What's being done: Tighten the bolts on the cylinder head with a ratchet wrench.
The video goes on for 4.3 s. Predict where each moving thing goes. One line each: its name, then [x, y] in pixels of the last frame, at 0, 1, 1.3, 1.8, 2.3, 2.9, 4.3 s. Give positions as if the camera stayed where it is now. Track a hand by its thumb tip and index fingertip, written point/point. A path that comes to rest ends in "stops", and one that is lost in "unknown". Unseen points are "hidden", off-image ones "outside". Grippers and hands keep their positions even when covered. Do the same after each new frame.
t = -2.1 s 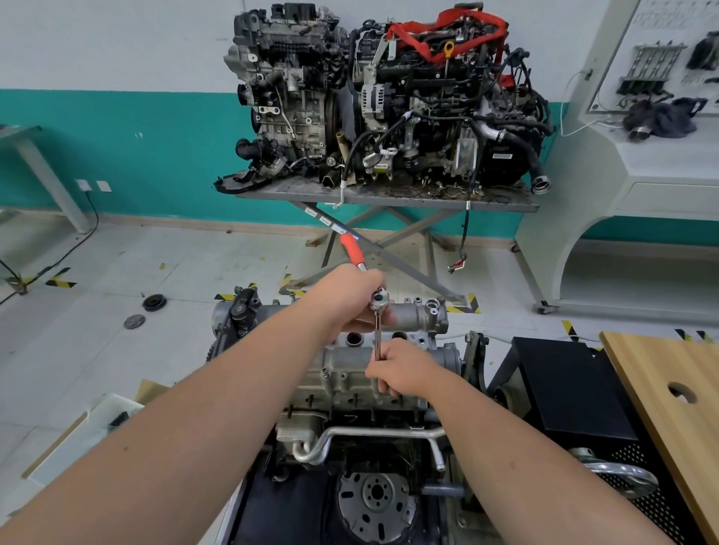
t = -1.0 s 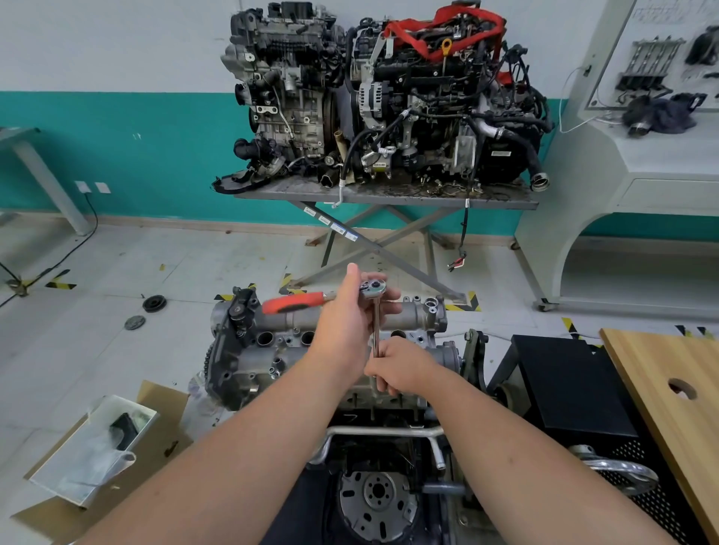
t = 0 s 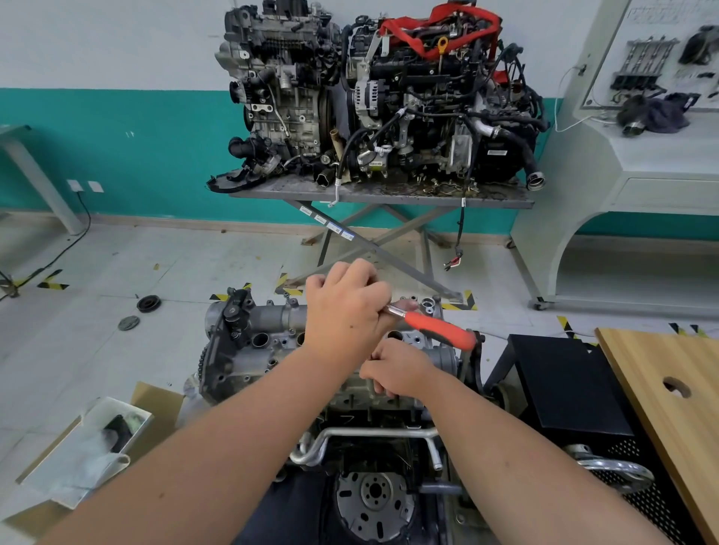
red-handled ratchet wrench with extension bar: [408, 318] [394, 272] [440, 318] [368, 330] [388, 272] [400, 331] [430, 342]
left hand: [411, 299]/[372, 310] [403, 272]/[384, 300] [423, 314]/[399, 317] [397, 282]/[405, 283] [402, 278]/[397, 301] [414, 311]/[382, 314] [421, 337]/[392, 330]

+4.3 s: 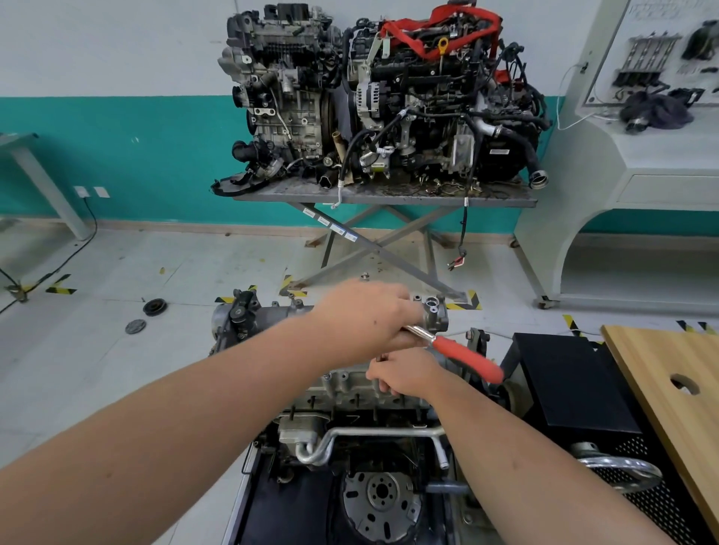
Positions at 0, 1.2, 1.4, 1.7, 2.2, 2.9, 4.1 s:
red-handled ratchet wrench with extension bar: [435, 340] [374, 272] [406, 279] [441, 330] [383, 346] [380, 274] [335, 295]
left hand: [425, 335]/[397, 329] [397, 272]/[383, 304] [411, 288]/[390, 309] [427, 319]/[404, 313] [404, 300]/[413, 298] [395, 274]/[403, 296] [371, 272]/[405, 295]
right hand: [369, 375]/[379, 387] [368, 372]/[376, 382] [369, 375]/[376, 383] [371, 376]/[380, 386] [378, 364]/[378, 373] [368, 376]/[375, 381] [372, 375]/[376, 382]

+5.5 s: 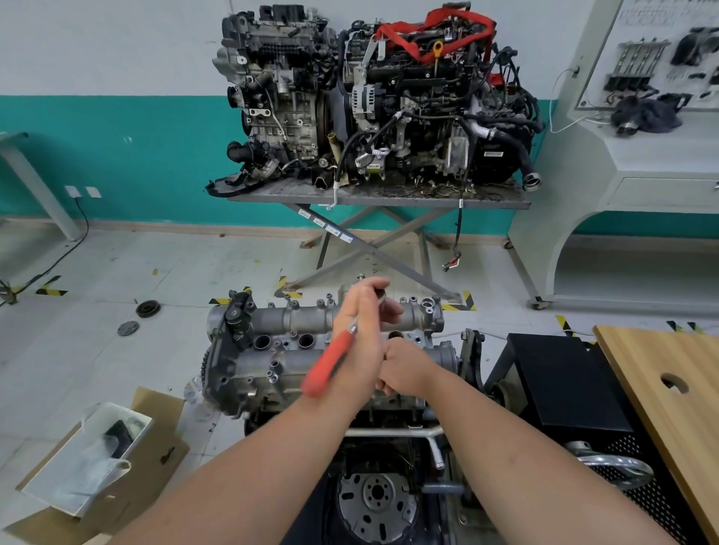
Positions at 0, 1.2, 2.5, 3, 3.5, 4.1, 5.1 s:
red-handled ratchet wrench with extension bar: [346, 338] [389, 353] [404, 357] [323, 292] [392, 277] [432, 314] [424, 290]
left hand: [368, 282]/[394, 284] [413, 320]/[407, 315] [423, 330]/[395, 327] [347, 274]/[390, 284] [400, 298]/[402, 306] [432, 323]/[408, 335] [430, 301]/[407, 320]
right hand: [373, 372]/[376, 382] [382, 357]/[378, 359] [389, 341]/[371, 346] [370, 373]/[373, 380] [367, 377]/[375, 380] [365, 368]/[379, 383] [364, 365]/[378, 382]

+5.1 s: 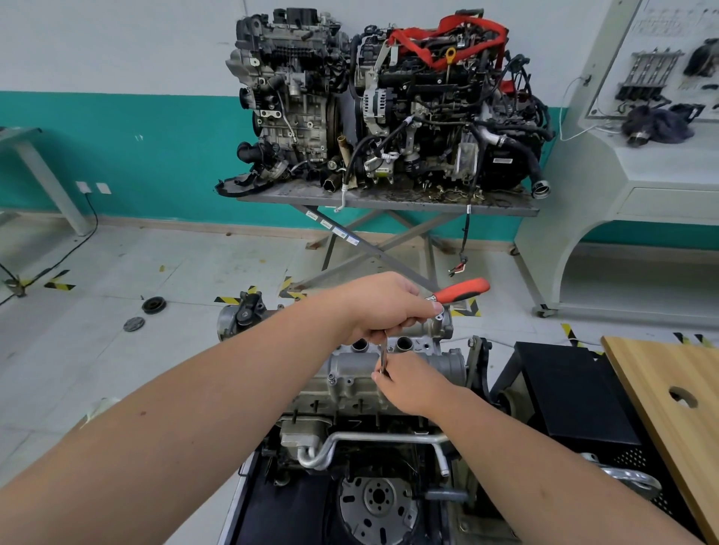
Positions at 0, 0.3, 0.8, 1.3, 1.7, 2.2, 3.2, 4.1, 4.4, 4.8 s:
red-handled ratchet wrench with extension bar: [436, 298] [448, 315] [440, 297] [445, 302] [446, 274] [341, 260] [351, 271] [390, 332] [326, 319] [323, 267]
left hand: [443, 310]/[421, 329] [455, 327]/[424, 341] [447, 303]/[429, 327] [457, 314]/[427, 327] [444, 272]/[427, 293] [340, 276]/[360, 268] [343, 286]/[356, 275] [363, 321]/[351, 307] [339, 284]/[359, 296] [339, 257]/[359, 292]
right hand: [373, 370]/[387, 387] [376, 370]/[390, 386] [377, 369]/[390, 390] [374, 369]/[383, 386] [377, 357]/[389, 375] [326, 357]/[345, 373] [324, 362]/[336, 384] [325, 364]/[331, 393] [327, 365]/[332, 382] [334, 247]/[333, 275]

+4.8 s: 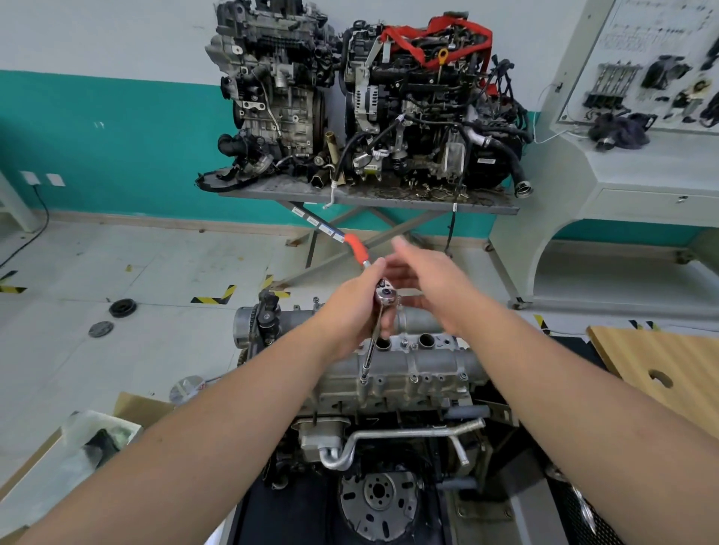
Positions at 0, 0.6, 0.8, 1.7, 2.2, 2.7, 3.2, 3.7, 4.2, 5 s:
red-handled ratchet wrench with extension bar: [368, 267] [411, 314] [362, 335] [410, 310] [311, 314] [417, 297] [318, 333] [328, 277] [407, 303] [316, 327]
left hand: [384, 257]/[407, 292] [358, 384]/[358, 381] [367, 375]/[359, 372] [365, 375]/[369, 376] [365, 374]/[368, 374] [365, 376]/[364, 380] [363, 372]/[365, 367] [364, 374]/[370, 375] stops
right hand: [381, 247]/[376, 275] [365, 283]/[351, 267] [344, 295]/[334, 278] [372, 275]/[353, 268] [324, 300]/[330, 274] [377, 271]/[368, 273] [326, 321]/[317, 280] [342, 278]/[348, 300] [364, 279]/[350, 264] [332, 313]/[314, 281]

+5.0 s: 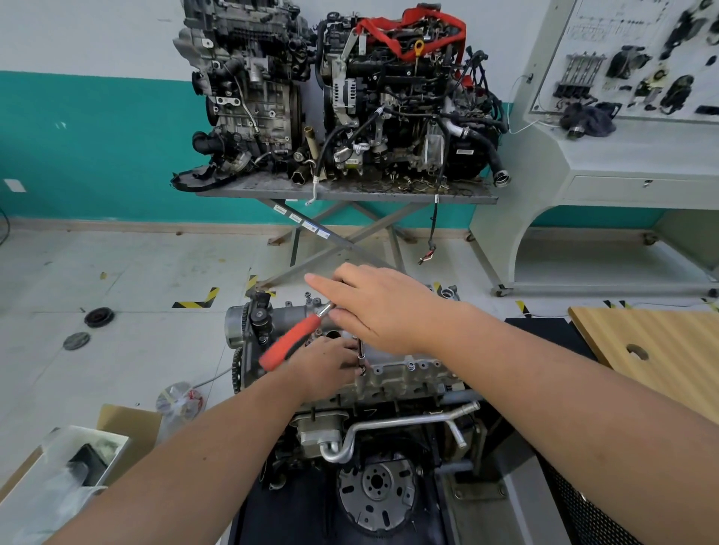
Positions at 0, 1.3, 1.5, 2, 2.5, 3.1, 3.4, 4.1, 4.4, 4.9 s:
red-handled ratchet wrench with extension bar: [315, 319] [322, 326] [308, 308] [406, 288] [331, 318] [342, 264] [407, 292] [338, 323] [319, 299] [372, 270]
right hand: [330, 304]/[310, 273] [333, 315]/[319, 284] [326, 298]/[322, 285] [359, 274]/[358, 273] [349, 303]/[335, 274] [353, 272]/[356, 293] [357, 272]/[357, 276] [347, 315]/[331, 276] [346, 293]/[334, 274] [351, 281]/[352, 281]

